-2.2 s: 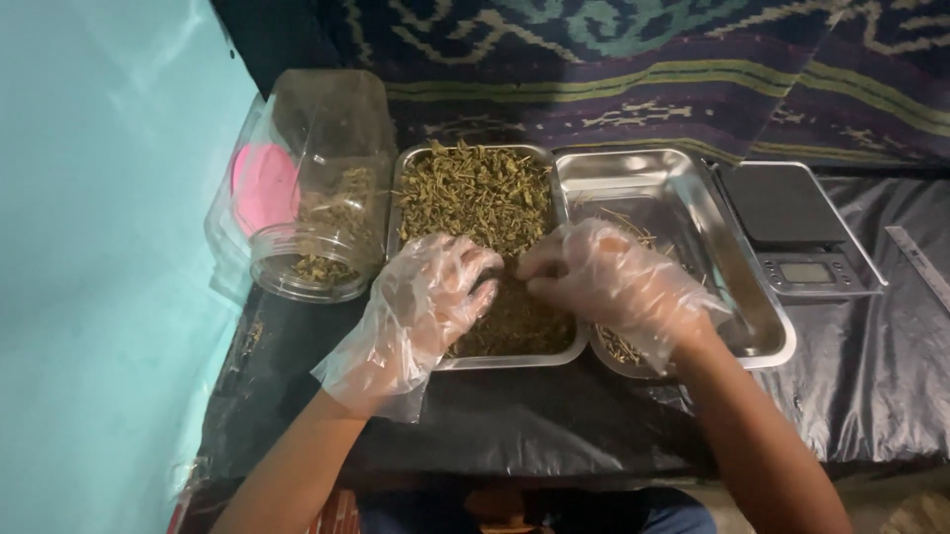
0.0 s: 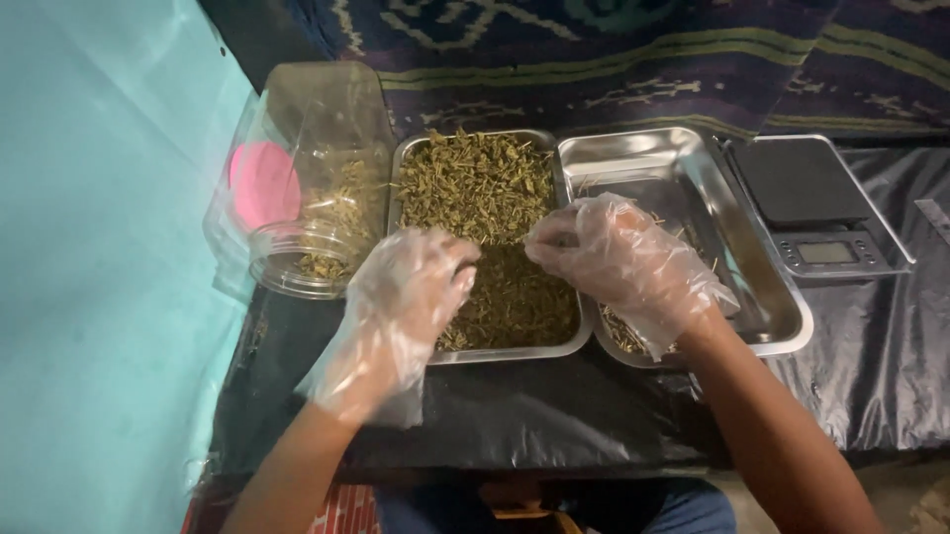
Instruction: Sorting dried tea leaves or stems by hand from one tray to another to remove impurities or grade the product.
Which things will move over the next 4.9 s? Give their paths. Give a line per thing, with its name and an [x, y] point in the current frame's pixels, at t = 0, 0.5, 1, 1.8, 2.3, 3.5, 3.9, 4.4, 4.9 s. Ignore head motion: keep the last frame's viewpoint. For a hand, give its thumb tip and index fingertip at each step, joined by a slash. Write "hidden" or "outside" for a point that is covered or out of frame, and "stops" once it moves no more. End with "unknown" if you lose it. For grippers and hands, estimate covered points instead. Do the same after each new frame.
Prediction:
left hand: [409, 235]/[441, 220] [439, 185]/[458, 182] [458, 211]/[452, 211] [456, 227]/[460, 235] [471, 228]/[481, 231] [478, 234]/[485, 238] [480, 235]/[488, 241] [487, 250]/[468, 250] [498, 245]/[475, 251]
right hand: [530, 247]/[535, 259] [533, 250]/[532, 249] [531, 243]/[539, 249] [529, 250]/[538, 248] [524, 251]/[525, 243] [518, 284]/[517, 274] [535, 261]/[546, 285] [575, 273]/[574, 272] [561, 292]/[558, 282]

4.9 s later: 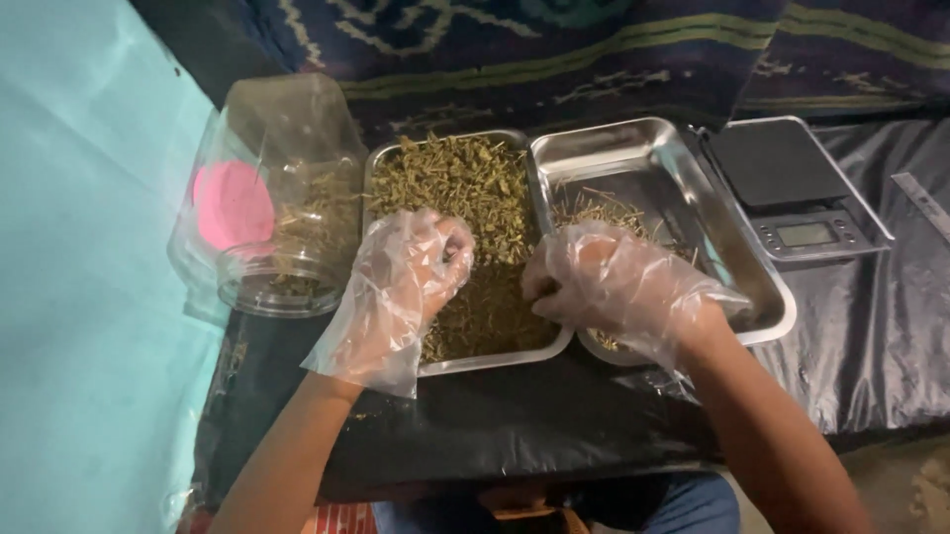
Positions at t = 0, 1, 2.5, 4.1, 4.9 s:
left hand: [472, 252]/[450, 259] [494, 275]/[492, 268] [390, 317]/[408, 309] [207, 312]/[209, 300] [427, 266]/[451, 240]
right hand: [535, 297]/[533, 287] [506, 262]/[510, 264] [500, 261]/[491, 251] [502, 238]/[507, 237] [502, 270]/[495, 245]

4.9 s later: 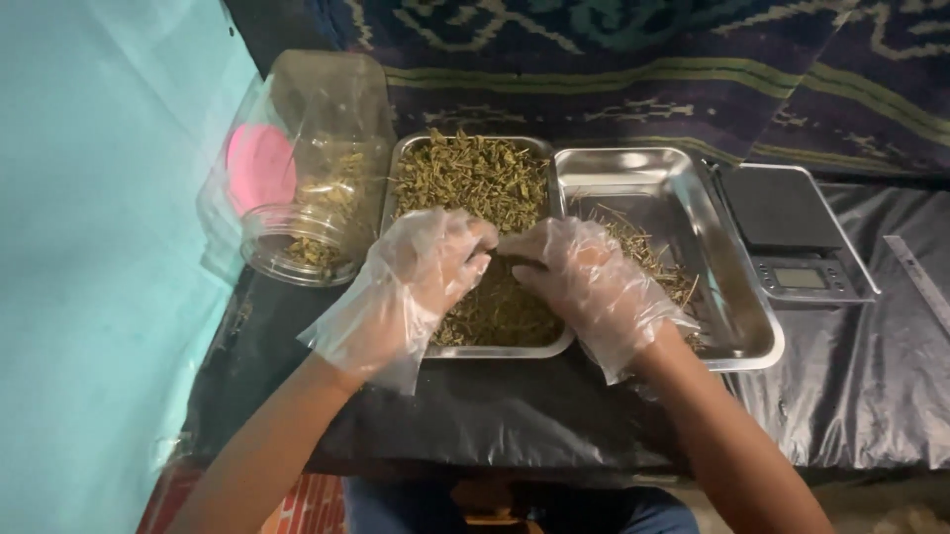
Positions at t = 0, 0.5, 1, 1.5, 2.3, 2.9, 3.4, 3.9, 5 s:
left hand: [446, 254]/[471, 233] [491, 269]/[487, 249] [501, 263]/[497, 258] [467, 238]/[462, 245] [412, 229]/[417, 241] [503, 267]/[498, 247] [495, 242]/[481, 250] [494, 247]/[475, 245] [485, 256]/[476, 253]
right hand: [513, 269]/[509, 245] [521, 256]/[523, 256] [507, 250]/[512, 257] [636, 175]/[656, 186] [511, 283]/[517, 261] [514, 265]/[510, 265] [521, 260]/[516, 261] [503, 271]/[507, 262] [493, 274]/[493, 265]

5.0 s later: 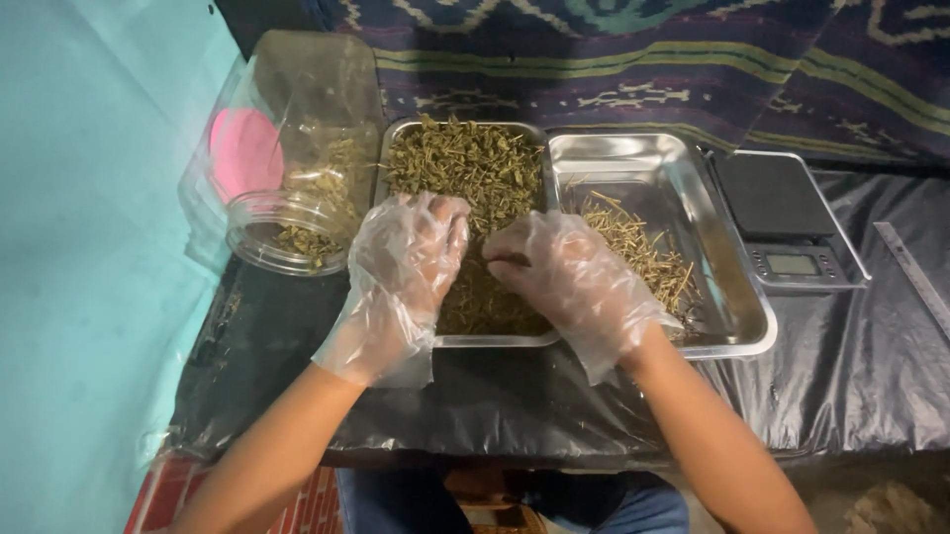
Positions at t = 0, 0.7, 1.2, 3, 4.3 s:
left hand: [481, 246]/[471, 242] [502, 243]/[490, 240] [508, 243]/[493, 236] [498, 240]/[489, 230] [483, 243]/[476, 230]
right hand: [488, 264]/[488, 255] [513, 253]/[513, 259] [523, 260]/[513, 260] [560, 234]/[547, 233] [563, 235]/[553, 236]

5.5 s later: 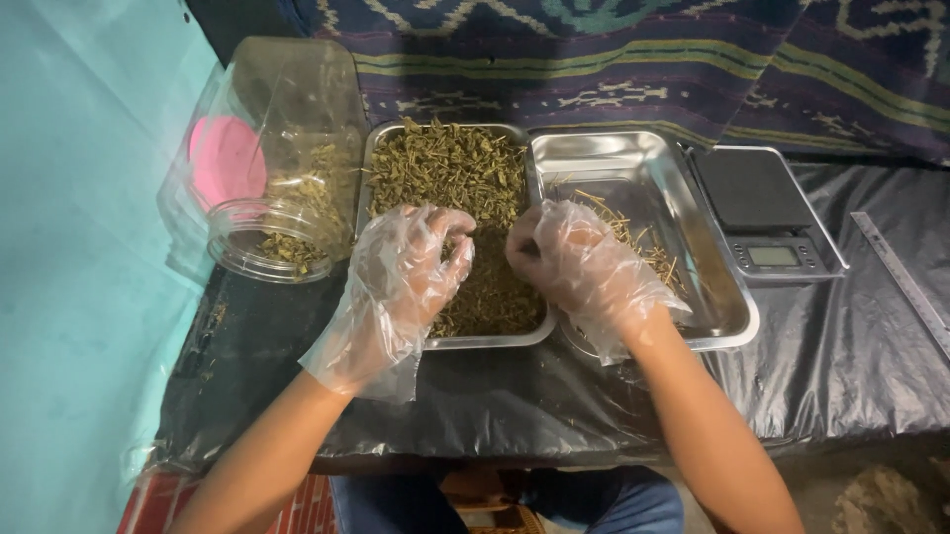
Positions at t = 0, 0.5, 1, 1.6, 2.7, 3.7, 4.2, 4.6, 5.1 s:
dried tea sprig: hidden hidden hidden hidden hidden hidden [464, 246] [484, 241] [480, 243]
left hand: [479, 246]/[463, 239] [481, 251]/[479, 241] [492, 260]/[476, 252] [459, 253]/[451, 229] [403, 224]/[409, 220] [444, 229]/[443, 219] [469, 228]/[446, 228] [490, 258]/[477, 258] [488, 237]/[464, 239]
right hand: [502, 248]/[505, 246] [502, 259]/[498, 253] [535, 240]/[536, 260] [493, 257]/[495, 250] [580, 225]/[566, 223] [452, 267]/[460, 257] [470, 252]/[468, 249] [498, 244]/[490, 251] [490, 242]/[483, 239]

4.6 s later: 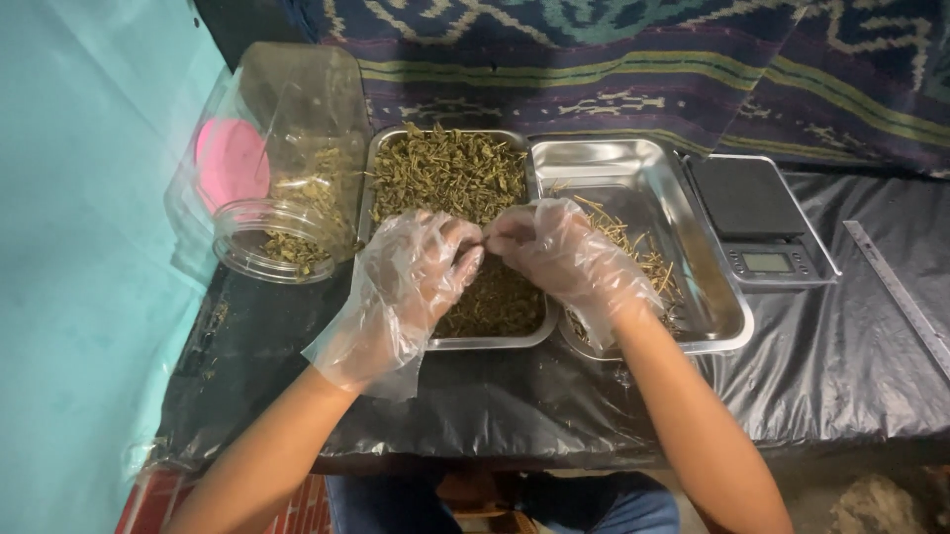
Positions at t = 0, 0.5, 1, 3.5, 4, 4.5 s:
left hand: [490, 259]/[477, 259] [489, 238]/[464, 241] [454, 227]/[457, 228] [429, 219]/[426, 231] [485, 246]/[467, 243] [491, 259]/[485, 259]
right hand: [498, 246]/[490, 252] [491, 243]/[483, 240] [632, 204]/[630, 208] [528, 262]/[538, 253] [504, 240]/[504, 230] [510, 241]/[502, 245]

